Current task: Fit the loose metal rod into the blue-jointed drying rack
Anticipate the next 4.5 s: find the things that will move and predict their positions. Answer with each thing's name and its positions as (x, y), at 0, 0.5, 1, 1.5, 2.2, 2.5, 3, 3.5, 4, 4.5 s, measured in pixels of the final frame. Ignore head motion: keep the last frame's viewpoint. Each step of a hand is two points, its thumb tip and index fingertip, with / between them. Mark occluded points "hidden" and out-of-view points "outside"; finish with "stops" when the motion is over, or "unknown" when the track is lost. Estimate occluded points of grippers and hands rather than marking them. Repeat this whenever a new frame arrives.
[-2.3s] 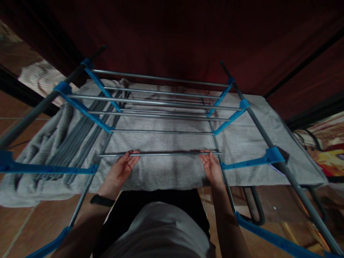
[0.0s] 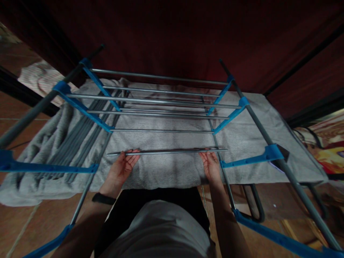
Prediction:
loose silver metal rod: (167, 152) (169, 152) (171, 152) (173, 152) (174, 152) (177, 151) (178, 152) (180, 152) (182, 152) (177, 152)

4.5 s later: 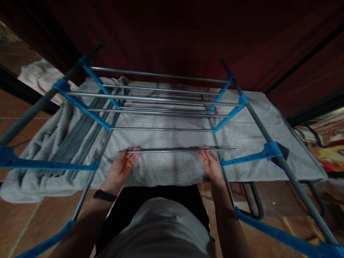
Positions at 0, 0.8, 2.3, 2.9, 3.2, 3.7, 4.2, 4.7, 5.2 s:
loose silver metal rod: (177, 150) (176, 151) (166, 151) (164, 151) (160, 150) (156, 147) (150, 146) (139, 144) (130, 141)
left hand: (127, 152)/(130, 149) (131, 153)/(132, 148) (139, 151)/(135, 150) (149, 150)/(145, 148) (146, 147)/(141, 146) (143, 144)/(141, 143) (140, 144)/(138, 142) (123, 142)/(121, 138) (114, 138)/(112, 133)
right hand: (207, 151)/(206, 149) (209, 150)/(206, 149) (209, 151)/(207, 153) (207, 153)/(206, 154) (210, 154)/(211, 156) (210, 156)/(211, 157) (208, 158)/(210, 159) (206, 158)/(208, 158) (202, 159)/(202, 159)

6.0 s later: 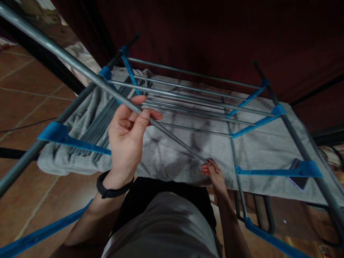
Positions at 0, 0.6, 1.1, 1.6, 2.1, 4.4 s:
loose silver metal rod: (145, 116) (150, 115) (156, 115) (164, 115) (170, 117) (237, 156)
left hand: (151, 112)/(145, 101) (159, 110)/(151, 98) (170, 117)/(165, 101) (187, 131)/(181, 115) (193, 138)/(189, 122) (217, 167)/(226, 152)
right hand: (207, 162)/(206, 162) (198, 166)/(198, 162) (199, 166)/(198, 162) (199, 166)/(198, 163) (199, 166)/(197, 163) (199, 159)/(197, 150)

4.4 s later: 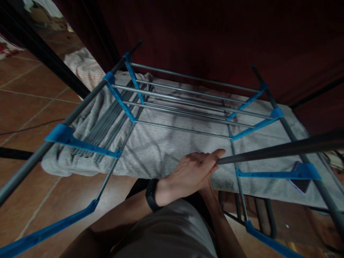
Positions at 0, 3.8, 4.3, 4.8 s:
loose silver metal rod: (236, 158) (221, 169) (218, 167) (218, 169)
left hand: (216, 168)/(225, 153) (199, 171)/(210, 168) (196, 171)/(206, 167) (196, 171)/(206, 167)

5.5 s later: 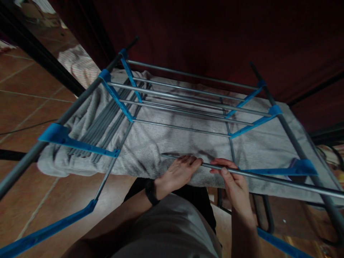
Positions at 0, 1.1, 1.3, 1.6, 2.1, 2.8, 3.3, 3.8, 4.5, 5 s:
loose silver metal rod: (218, 167) (219, 166) (220, 166) (220, 166) (219, 167) (218, 166) (215, 161) stops
right hand: (222, 169)/(217, 162) (223, 167)/(218, 164) (224, 167)/(218, 164) (224, 167)/(218, 164) (220, 167)/(216, 164) (220, 166)/(216, 163) (231, 163)/(226, 160) (238, 161)/(235, 157) (254, 161)/(250, 157) (251, 160)/(246, 158)

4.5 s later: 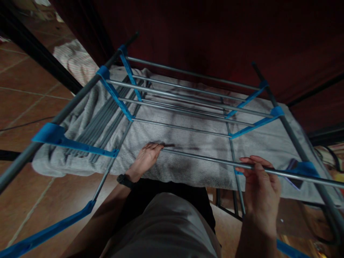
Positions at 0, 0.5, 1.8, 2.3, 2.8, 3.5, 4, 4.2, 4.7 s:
loose silver metal rod: (215, 160) (215, 160) (200, 153) (198, 152) (190, 151) (187, 151) (186, 151) (186, 151) (184, 149)
left hand: (159, 151)/(165, 148) (164, 152)/(170, 148) (155, 148)/(162, 145) (154, 149)/(161, 144) (155, 148)/(161, 145) (150, 148)/(156, 144) (150, 147)/(155, 144) (151, 147)/(156, 144) (153, 148)/(160, 144)
right hand: (256, 163)/(251, 159) (253, 161)/(247, 159) (236, 155)/(231, 157) (231, 155)/(227, 155) (224, 157)/(226, 159) (224, 159)/(224, 160) (221, 158)/(222, 159) stops

